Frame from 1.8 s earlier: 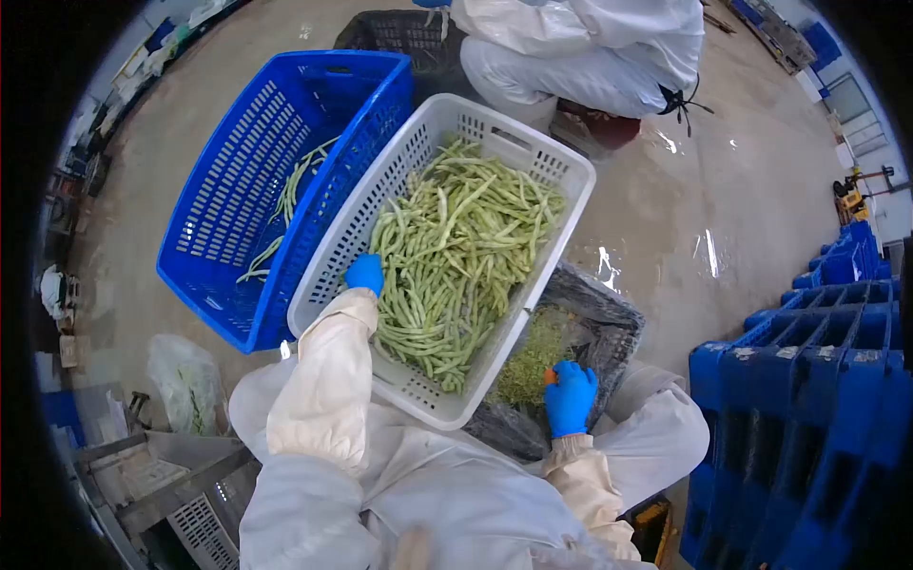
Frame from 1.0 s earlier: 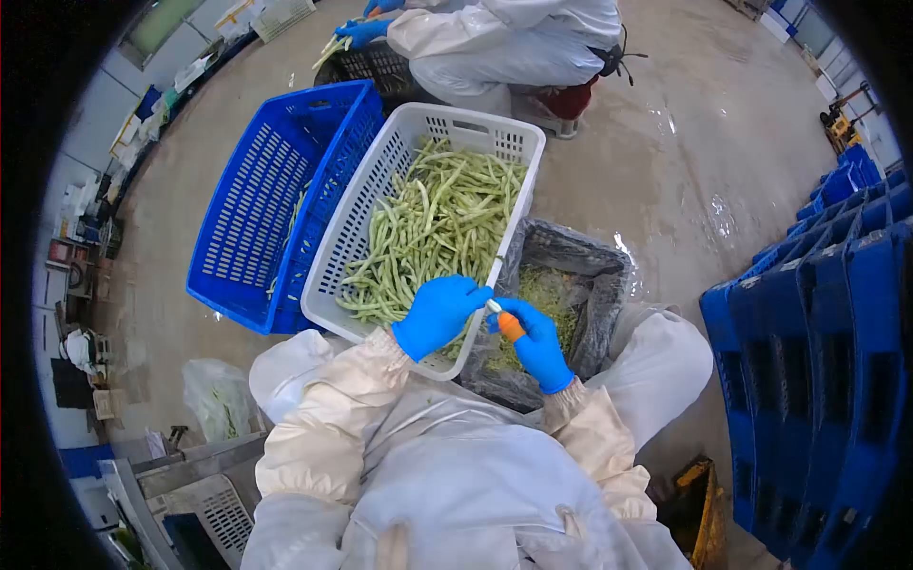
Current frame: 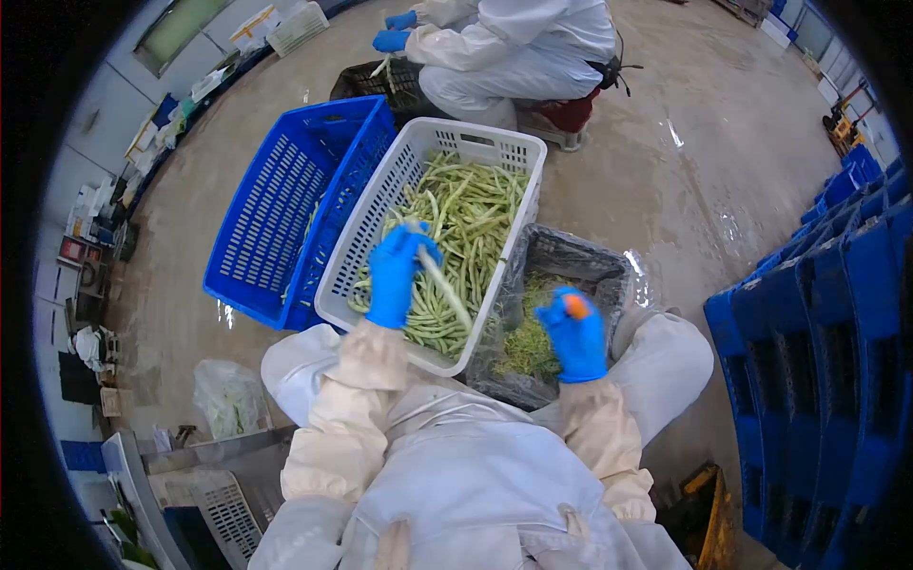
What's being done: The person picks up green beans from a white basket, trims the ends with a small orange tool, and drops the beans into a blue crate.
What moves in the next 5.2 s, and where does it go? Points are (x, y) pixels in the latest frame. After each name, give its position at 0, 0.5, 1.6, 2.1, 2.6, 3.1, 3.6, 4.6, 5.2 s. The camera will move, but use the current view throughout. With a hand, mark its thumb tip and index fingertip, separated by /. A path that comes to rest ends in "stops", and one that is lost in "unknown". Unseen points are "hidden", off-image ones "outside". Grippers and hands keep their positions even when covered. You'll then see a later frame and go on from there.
small orange trimming knife: (575, 306) (502, 335) (519, 327) (539, 322) (506, 313) (501, 325) (488, 345) (532, 319) (546, 312)
green bean: (439, 279) (446, 265) (358, 241) hidden hidden hidden hidden hidden hidden
green bean: hidden hidden hidden hidden (428, 292) (468, 282) (484, 288) (484, 308) (280, 218)
left hand: (419, 236)/(426, 230) (416, 223)/(422, 217) (358, 261)/(370, 262) (374, 270)/(370, 271) (422, 289)/(427, 291) (480, 293)/(487, 294) (478, 267)/(490, 268) (467, 315)/(479, 309) (269, 213)/(271, 212)
right hand: (571, 299)/(560, 295) (496, 331)/(486, 322) (513, 322)/(506, 323) (546, 324)/(547, 315) (503, 310)/(505, 300) (500, 320)/(499, 307) (489, 345)/(486, 327) (533, 315)/(529, 298) (544, 312)/(544, 309)

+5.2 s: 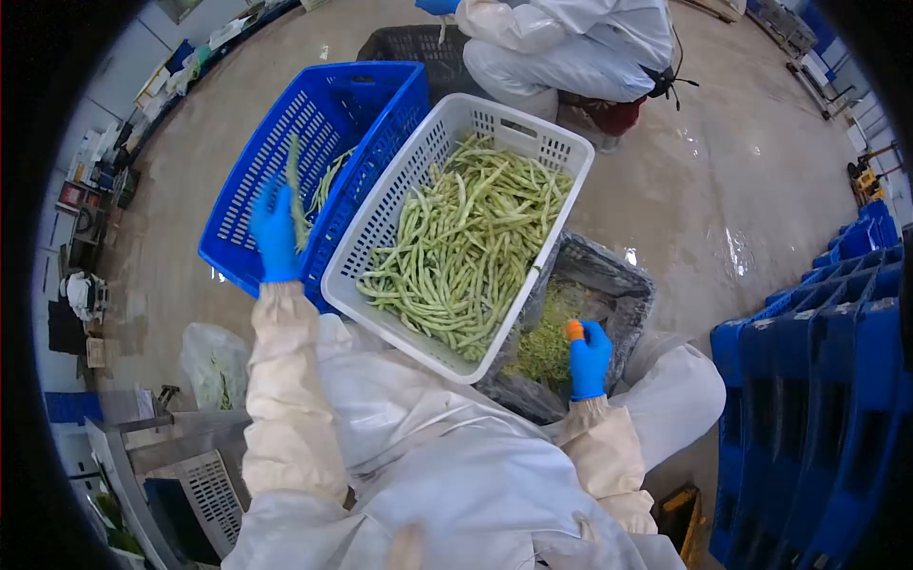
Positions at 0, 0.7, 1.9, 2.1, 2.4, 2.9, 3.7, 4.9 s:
small orange trimming knife: (575, 331) (549, 328) (556, 349) (575, 341) (558, 343) (528, 363) (504, 390) (542, 336)
green bean: hidden hidden (543, 334) (527, 290) (475, 252) (503, 272) (494, 335) hidden
left hand: (283, 186)/(285, 184) (416, 262)/(412, 259) (531, 332)/(548, 326) (527, 294)/(533, 287) (441, 211)/(453, 193) (449, 223)/(462, 208) (485, 274)/(490, 282) (382, 272)/(383, 274)
right hand: (573, 331)/(573, 326) (550, 325)/(556, 316) (552, 344)/(541, 340) (573, 336)/(560, 331) (563, 336)/(565, 318) (525, 355)/(518, 337) (509, 387)/(503, 370) (542, 332)/(552, 315)

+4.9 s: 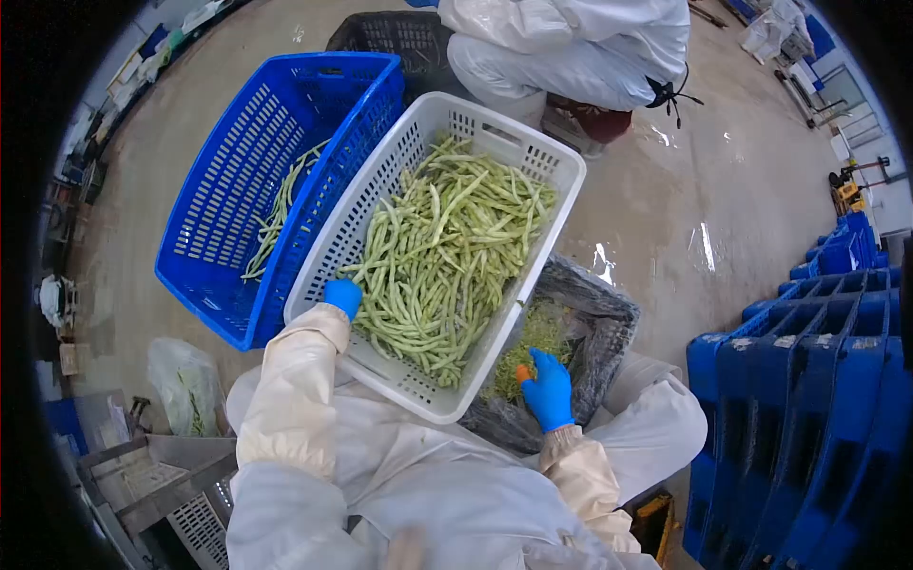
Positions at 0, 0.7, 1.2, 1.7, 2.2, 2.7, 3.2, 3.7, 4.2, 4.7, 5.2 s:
small orange trimming knife: (524, 373) (510, 411) (491, 436) (571, 384) (532, 406) (538, 392) (543, 377) (562, 370) (520, 370) (520, 366) (505, 406)
green bean: hidden (494, 334) (499, 359) (482, 377) (486, 390) (497, 384) (512, 385) hidden hidden hidden hidden
green bean: hidden hidden hidden hidden hidden hidden hidden hidden hidden (406, 257) (473, 354)
left hand: (349, 292)/(350, 293) (498, 368)/(496, 371) (504, 346)/(504, 352) (482, 387)/(472, 395) (476, 389)/(475, 402) (488, 398)/(480, 399) (498, 401)/(499, 399) (321, 307)/(311, 287) (377, 319)/(378, 317) (399, 276)/(403, 268) (460, 303)/(475, 294)
right hand: (524, 370)/(535, 351) (507, 405)/(511, 388) (491, 433)/(492, 419) (577, 376)/(584, 359) (530, 401)/(530, 389) (522, 383)/(521, 377) (560, 370)/(563, 366) (562, 368)/(565, 358) (521, 363)/(547, 331) (515, 361)/(525, 339) (499, 403)/(497, 381)

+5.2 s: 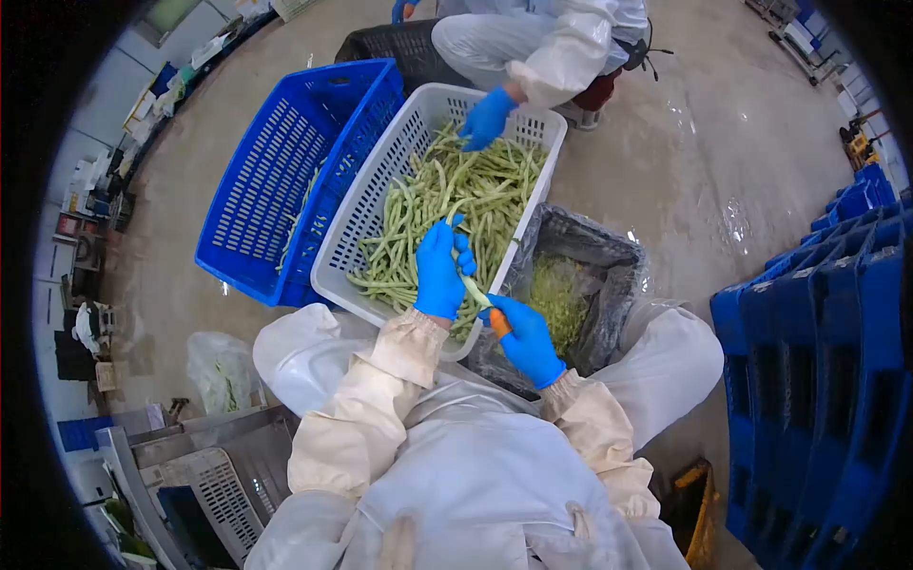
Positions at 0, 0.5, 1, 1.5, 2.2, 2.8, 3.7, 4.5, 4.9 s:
small orange trimming knife: (498, 322) (536, 308) (532, 308) (523, 311) (559, 297) (533, 311) (493, 329) (482, 347) (518, 315)
green bean: (462, 271) (475, 303) (496, 278) (495, 292) (262, 180) hidden hidden hidden hidden
green bean: hidden hidden hidden hidden hidden hidden (450, 272) (440, 279) (495, 273)
left hand: (446, 224)/(460, 218) (486, 261)/(496, 268) (487, 285)/(490, 291) (488, 297)/(486, 293) (267, 188)/(269, 188) (391, 288)/(391, 289) (452, 259)/(457, 267) (439, 263)/(445, 268) (485, 285)/(483, 289)
right hand: (492, 318)/(489, 298) (536, 306)/(534, 295) (530, 303)/(532, 280) (527, 314)/(530, 302) (554, 302)/(560, 298) (532, 308)/(538, 292) (487, 324)/(484, 308) (482, 344)/(480, 337) (516, 309)/(510, 305)

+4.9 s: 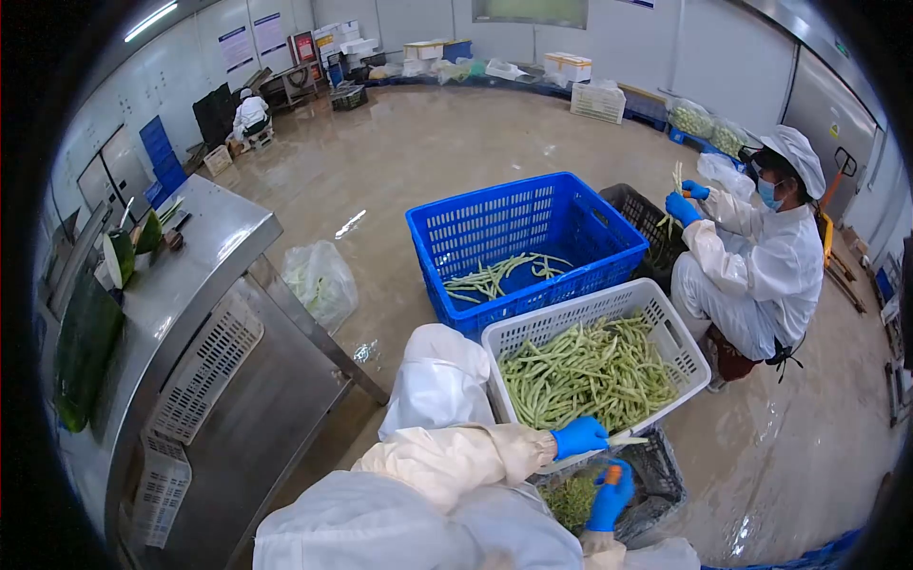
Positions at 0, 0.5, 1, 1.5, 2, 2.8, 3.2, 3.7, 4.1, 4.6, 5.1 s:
small orange trimming knife: (612, 475) (626, 477) (615, 476) (592, 477) (640, 486) (617, 478) (634, 492) (601, 473) (613, 467) (637, 490) (624, 491)
green bean: (616, 440) (595, 430) (596, 448) (589, 448) (598, 434) (593, 395) (536, 234) hidden hidden hidden hidden
green bean: hidden hidden hidden hidden hidden hidden hidden hidden (613, 384) (642, 448) (651, 431)
left hand: (605, 442)/(599, 443) (585, 434)/(589, 433) (582, 444)/(586, 446) (581, 448)/(581, 442) (588, 435)/(588, 436) (590, 386)/(597, 391) (540, 243)/(536, 236) (538, 387)/(533, 387) (612, 386)/(616, 379) (646, 446)/(650, 441) (657, 430)/(659, 423)
right hand: (615, 470)/(612, 465) (633, 475)/(652, 462) (616, 477)/(627, 459) (595, 480)/(598, 481) (641, 480)/(644, 476) (620, 473)/(613, 469) (637, 488)/(644, 484) (603, 470)/(612, 464) (615, 464)/(624, 456) (640, 487)/(646, 480) (627, 486)/(635, 476)

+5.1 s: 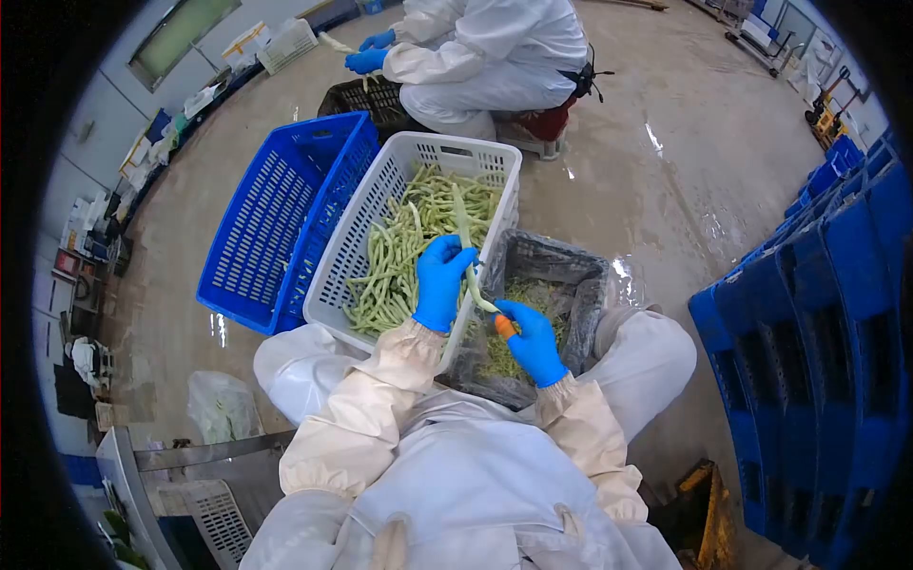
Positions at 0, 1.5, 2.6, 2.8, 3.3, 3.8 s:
small orange trimming knife: (504, 326) (531, 309) (538, 304) (495, 308) (496, 312) (526, 313)
green bean: (468, 256) (477, 295) (404, 261) (441, 296) (454, 312) (261, 208)
left hand: (471, 251)/(468, 242) (462, 305)/(463, 292) (394, 280)/(396, 272) (425, 305)/(428, 294) (443, 321)/(448, 310) (275, 212)/(268, 204)
right hand: (500, 320)/(500, 305) (525, 303)/(520, 292) (531, 305)/(535, 302) (495, 294)/(495, 281) (486, 303)/(479, 307) (528, 305)/(532, 304)

